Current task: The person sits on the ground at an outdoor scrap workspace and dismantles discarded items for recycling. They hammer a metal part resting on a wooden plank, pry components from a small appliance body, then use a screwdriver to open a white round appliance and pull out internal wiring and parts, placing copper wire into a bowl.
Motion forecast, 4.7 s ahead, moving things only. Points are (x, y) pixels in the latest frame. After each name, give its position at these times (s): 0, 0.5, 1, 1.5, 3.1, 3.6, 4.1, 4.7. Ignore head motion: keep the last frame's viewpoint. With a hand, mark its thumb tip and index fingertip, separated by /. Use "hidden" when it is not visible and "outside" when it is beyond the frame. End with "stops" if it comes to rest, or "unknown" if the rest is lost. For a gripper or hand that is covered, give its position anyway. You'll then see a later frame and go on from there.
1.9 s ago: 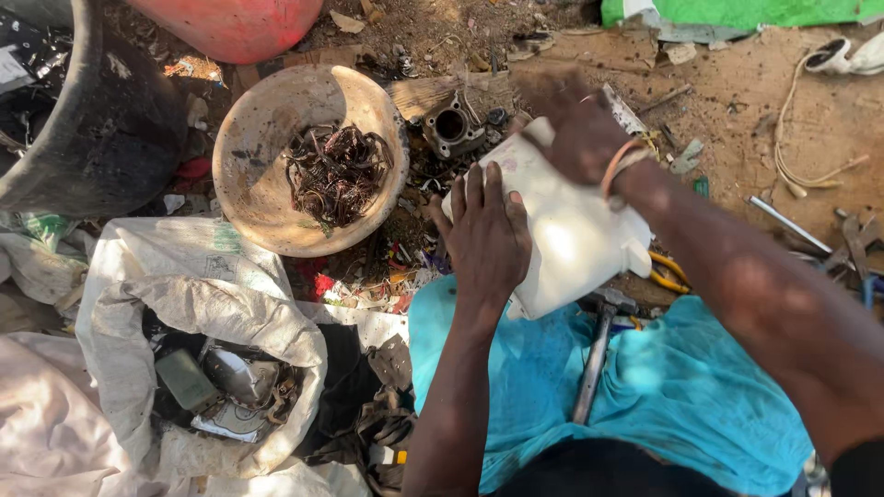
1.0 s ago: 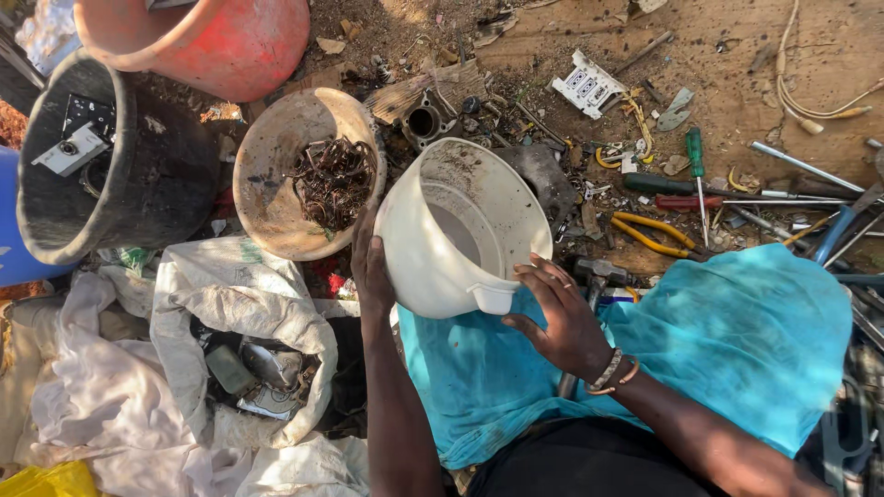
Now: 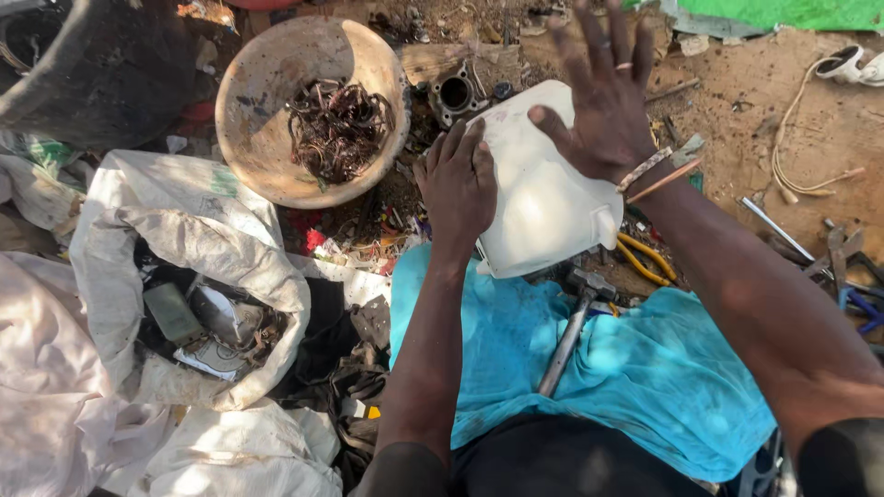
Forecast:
white round appliance body: (546, 186) (540, 179) (538, 185) (530, 202) (541, 185) hidden hidden (640, 192)
left hand: (479, 150)/(475, 123) (470, 154)/(460, 126) (548, 297)/(537, 290) (539, 319)/(534, 310) (554, 280)/(568, 268) outside (227, 472)/(196, 477) (464, 230)/(456, 222)
right hand: (531, 97)/(573, 8) (613, 156)/(604, 186) (630, 150)/(603, 174) (602, 172)/(597, 199) (610, 165)/(621, 198) unknown

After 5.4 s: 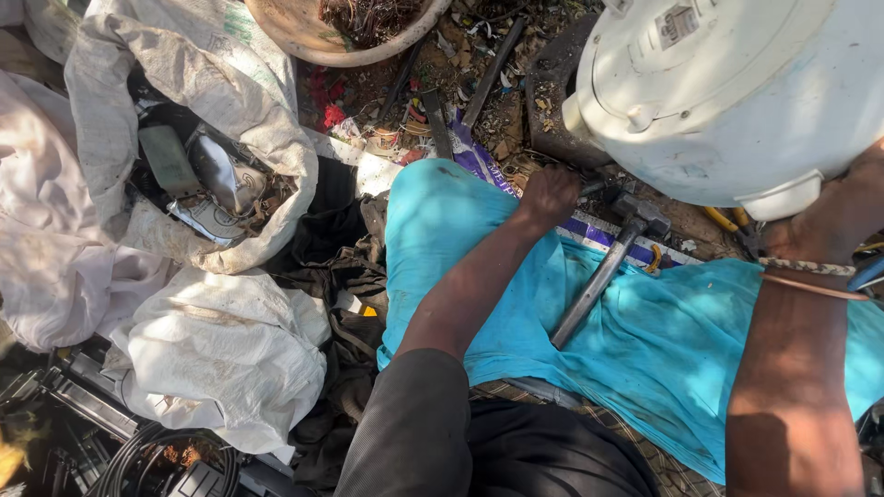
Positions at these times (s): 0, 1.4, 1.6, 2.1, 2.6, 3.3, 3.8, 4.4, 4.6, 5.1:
white round appliance body: (739, 97) (669, 104) (621, 87) (612, 88) stops
white round vented cover: (691, 34) (658, 15) (625, 25) (630, 61) stops
green-handled screwdriver: (795, 147) (795, 147) (795, 147) (795, 147) (795, 147) (795, 147) (795, 147) (881, 217) outside (853, 218)
left hand: (575, 188)/(572, 183) (542, 95)/(549, 58) (535, 92)/(527, 54) (554, 109)/(536, 79) (518, 103)/(516, 91) (482, 116)/(486, 107) (485, 115)/(486, 105) (669, 264)/(675, 250) (654, 281)/(647, 278) (679, 281)/(651, 281)
right hand: (882, 136)/(856, 107) (805, 141)/(785, 126) (710, 138)/(714, 117) (578, 265)/(623, 231) (593, 249)/(616, 227) (596, 239)/(594, 235) (730, 205)/(755, 197) (829, 198)/(829, 181) (843, 203)/(843, 183) (809, 202)/(804, 189)

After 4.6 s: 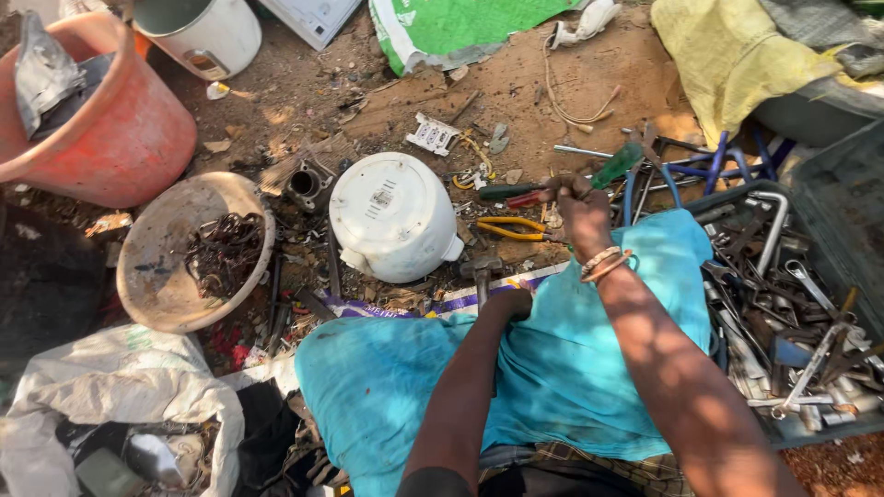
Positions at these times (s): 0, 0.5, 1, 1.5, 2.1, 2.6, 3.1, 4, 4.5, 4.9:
green-handled screwdriver: (605, 174) (576, 187) (573, 188) (548, 179) (509, 188) (459, 163) (436, 165) (426, 190) (422, 191) (428, 187)
left hand: (538, 301)/(536, 302) (550, 289)/(540, 303) (556, 295)/(550, 298) (561, 290)/(565, 284) (428, 225)/(422, 231) (439, 225)/(437, 209) (439, 224)/(436, 209) (444, 236)/(440, 215) (441, 222)/(431, 210) (439, 222)/(427, 215)
right hand: (555, 185)/(543, 178) (543, 196)/(532, 192) (541, 202)/(530, 195) (539, 188)/(537, 187) (493, 173)/(495, 176) (469, 123)/(458, 169) (425, 121)/(435, 174) (414, 147)/(422, 179) (412, 191)/(412, 174) (438, 189)/(426, 174)

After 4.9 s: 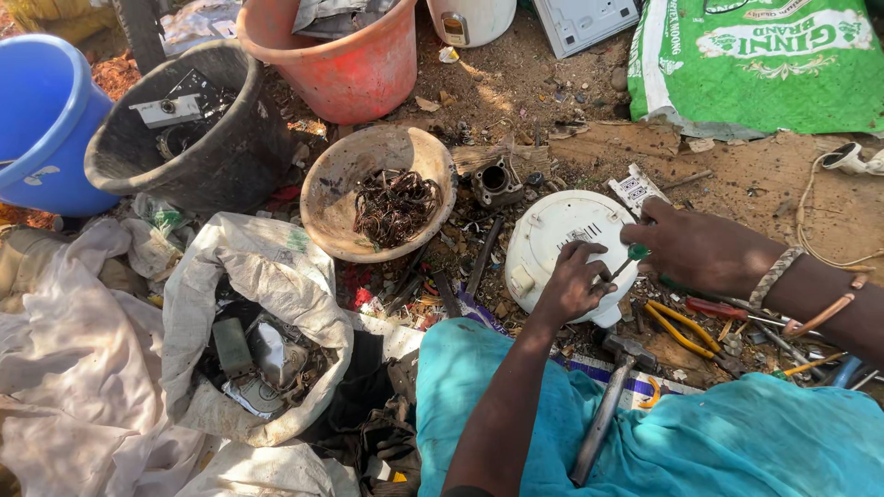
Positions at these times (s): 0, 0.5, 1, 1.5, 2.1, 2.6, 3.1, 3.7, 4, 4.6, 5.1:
green-handled screwdriver: (634, 254) (643, 253) (638, 257) (618, 258) (634, 253) (690, 225) (580, 201) (564, 198) (561, 199) (561, 195) (580, 203)
left hand: (618, 289)/(609, 277) (619, 289)/(608, 280) (622, 292)/(608, 279) (620, 296)/(613, 279) (620, 295)/(614, 282) (617, 285)/(603, 276) (541, 239)/(547, 235) (544, 240)/(548, 236) (546, 239)/(550, 236) stops
right hand: (650, 265)/(644, 243) (645, 251)/(666, 237) (648, 256)/(640, 232) (627, 257)/(617, 234) (653, 261)/(638, 236) (702, 216)/(720, 197) (587, 193)/(602, 178) (573, 191)/(584, 176) (572, 193)/(582, 176) (562, 197)/(579, 172) (582, 215)/(596, 188)

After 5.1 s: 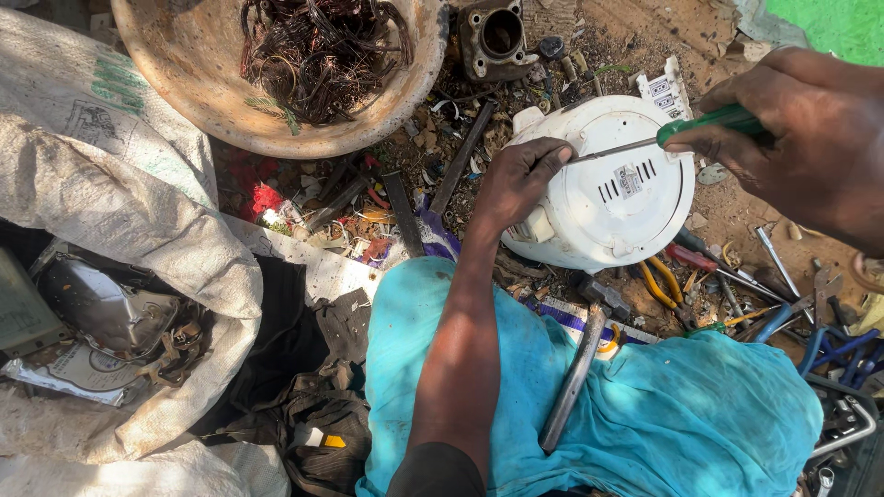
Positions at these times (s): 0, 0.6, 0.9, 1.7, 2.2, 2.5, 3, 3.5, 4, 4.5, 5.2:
green-handled screwdriver: (677, 134) (634, 161) (665, 147) (639, 139) (648, 143) (643, 135) (627, 152) (604, 145) (636, 140) (639, 151) (715, 235)
left hand: (568, 151)/(569, 147) (551, 142)/(559, 147) (557, 143)/(565, 141) (589, 163)/(599, 140) (582, 163)/(582, 141) (553, 184)/(549, 151) (557, 182)/(551, 158) (557, 179)/(551, 161) (552, 176)/(549, 157) (547, 176)/(545, 158) (432, 143)/(441, 165)
right hand: (676, 156)/(711, 116) (686, 172)/(652, 135) (669, 152)/(687, 138) (679, 155)/(708, 129) (669, 168)/(682, 139) (658, 144)/(668, 116) (654, 156)/(697, 145) (659, 145)/(651, 126) (666, 170)/(661, 123) (675, 179)/(649, 145) (739, 326)/(754, 323)

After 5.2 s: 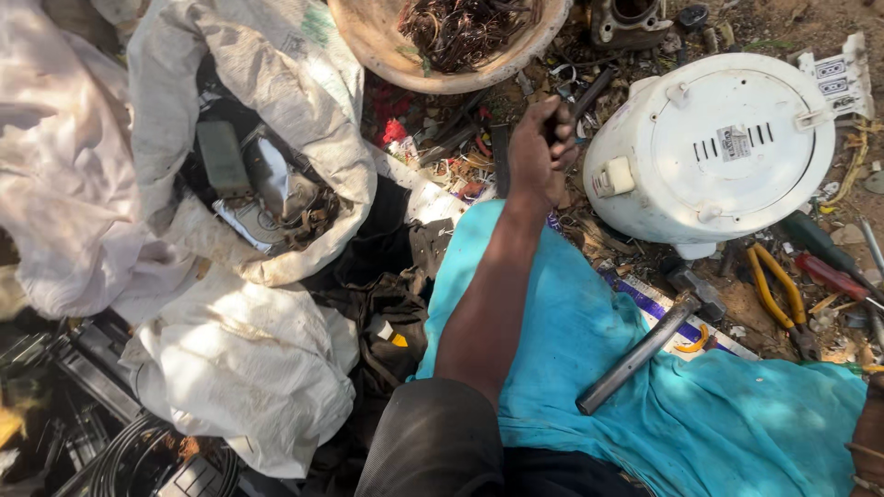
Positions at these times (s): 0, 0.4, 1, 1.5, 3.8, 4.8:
white round vented cover: (733, 142) (733, 142) (721, 142) (830, 64) (266, 174) (300, 175)
green-handled screwdriver: (862, 242) outside (847, 281) (839, 278) hidden outside
left hand: (544, 99)/(549, 120) (298, 117)/(244, 104) (652, 81)/(655, 54) outside (311, 187)/(308, 174) (745, 221)/(787, 206)
right hand: outside outside (859, 302)/(868, 301) (852, 296)/(858, 295) unknown

